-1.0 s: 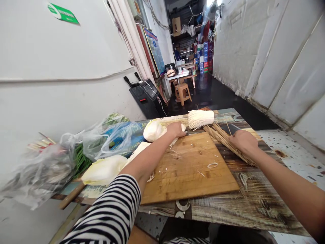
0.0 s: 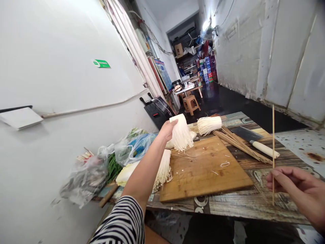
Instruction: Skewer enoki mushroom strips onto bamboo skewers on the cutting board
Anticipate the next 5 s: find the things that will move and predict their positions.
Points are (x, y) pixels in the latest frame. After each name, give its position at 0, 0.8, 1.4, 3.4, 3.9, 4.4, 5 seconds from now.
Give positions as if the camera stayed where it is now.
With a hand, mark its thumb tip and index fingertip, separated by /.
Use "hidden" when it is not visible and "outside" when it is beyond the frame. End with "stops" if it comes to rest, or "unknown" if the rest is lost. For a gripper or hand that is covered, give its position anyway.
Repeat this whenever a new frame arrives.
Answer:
bamboo skewer: (273, 155) (253, 183) (247, 189) outside (262, 208) (253, 207) (249, 210)
flat enoki mushroom strip: (181, 133) (214, 177) (218, 174) (227, 200) (211, 175) (213, 173) (213, 172)
left hand: (181, 119)/(182, 121) (229, 180)/(230, 166) (232, 183)/(218, 163) outside (235, 195)/(225, 167) (231, 183)/(220, 162) (227, 174)/(221, 160)
right hand: (273, 173)/(272, 173) (271, 208)/(263, 204) (267, 216)/(257, 209) outside outside outside/(268, 227) outside/(266, 239)

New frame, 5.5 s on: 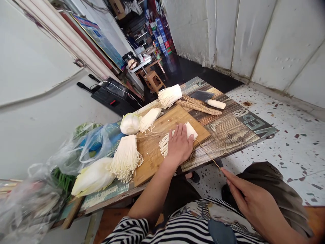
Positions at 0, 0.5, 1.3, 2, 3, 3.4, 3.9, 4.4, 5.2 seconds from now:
right hand: (231, 183)/(220, 169) (232, 183)/(221, 169) (232, 182)/(222, 169) (236, 181)/(224, 167) (233, 177)/(221, 164) (233, 178)/(221, 165) (232, 176)/(220, 164) (230, 176)/(219, 163) (233, 178)/(221, 165)

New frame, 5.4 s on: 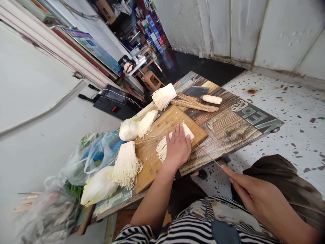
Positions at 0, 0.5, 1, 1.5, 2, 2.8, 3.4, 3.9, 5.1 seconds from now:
bamboo skewer: (208, 155) (204, 153) (199, 149) (195, 146) (194, 145) (194, 144) (195, 145) (194, 143) (193, 140)
right hand: (234, 181)/(221, 166) (227, 178)/(213, 164) (219, 173)/(207, 161) (212, 168)/(203, 157) (208, 165)/(200, 156) (206, 159)/(198, 151) (213, 162)/(204, 153) (210, 157)/(202, 153) (202, 150)/(197, 144)

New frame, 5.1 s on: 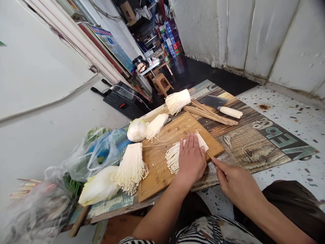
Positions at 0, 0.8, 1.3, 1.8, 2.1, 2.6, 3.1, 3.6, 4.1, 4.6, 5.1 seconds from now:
bamboo skewer: (208, 154) (192, 152) (184, 163) (207, 157) (212, 166) hidden hidden (213, 155) (214, 142) hidden hidden
flat enoki mushroom strip: (186, 151) (160, 155) (152, 157) (162, 169) (160, 168) (148, 170) (124, 191) (133, 185) (127, 179) (119, 179) (119, 179)
left hand: (203, 146)/(197, 136) (177, 153)/(172, 135) (161, 146)/(173, 133) (187, 164)/(179, 142) (209, 147)/(197, 132) (215, 142)/(201, 130) (209, 154)/(196, 134) (152, 192)/(151, 180) (154, 190)/(155, 179) (142, 197)/(141, 187) (139, 204)/(136, 194)
right hand: (219, 168)/(212, 159) (203, 168)/(196, 155) (196, 182)/(185, 168) (210, 167)/(206, 157) (212, 175)/(210, 162) (215, 169)/(215, 161) (215, 168)/(219, 159) (217, 169)/(220, 164) (219, 156)/(223, 149) unknown

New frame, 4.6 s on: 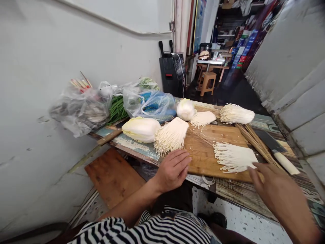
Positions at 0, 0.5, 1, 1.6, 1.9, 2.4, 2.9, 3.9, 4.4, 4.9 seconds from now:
skewered enoki mushroom strip: (172, 135) (173, 135) (174, 124) (240, 158) (239, 157) (239, 157) (239, 157) hidden hidden hidden
skewered enoki mushroom strip: hidden hidden hidden (176, 136) (176, 136) (171, 133) (172, 130) (246, 159) (242, 156) (242, 156)
left hand: (187, 167)/(195, 161) (178, 169)/(184, 161) (167, 158)/(163, 145) (214, 154)/(209, 140) (186, 148)/(186, 135) (172, 154)/(173, 144) (171, 154)/(168, 139) (232, 150)/(230, 146) (194, 147)/(192, 134) (159, 148)/(160, 139)

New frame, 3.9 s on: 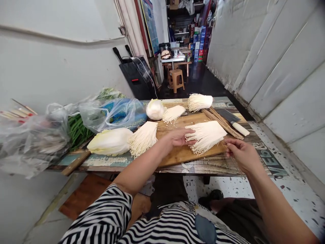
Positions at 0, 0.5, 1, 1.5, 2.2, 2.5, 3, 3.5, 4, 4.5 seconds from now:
skewered enoki mushroom strip: (206, 136) (199, 134) (199, 134) (199, 134) hidden hidden hidden hidden hidden hidden
skewered enoki mushroom strip: (144, 138) (144, 138) (142, 136) (123, 128) (203, 137) (190, 133) (190, 133) (190, 133) hidden hidden
skewered enoki mushroom strip: hidden hidden hidden hidden (143, 136) (143, 136) (140, 138) (134, 131) (206, 132) (200, 137)
left hand: (197, 132)/(196, 129) (161, 141)/(160, 129) (132, 153)/(131, 144) (139, 138)/(122, 122) (194, 134)/(192, 129) (153, 136)/(152, 130) (125, 151)/(126, 145) (140, 144)/(124, 129) (193, 130)/(192, 128) (159, 137)/(157, 129)
right hand: (225, 143)/(224, 143) (211, 139)/(209, 137) (162, 125)/(164, 128) (165, 127)/(164, 127) (229, 145)/(226, 143) (200, 139)/(201, 138) (159, 126)/(161, 129) (164, 129)/(161, 127) (227, 135)/(222, 136) (203, 138)/(205, 138)

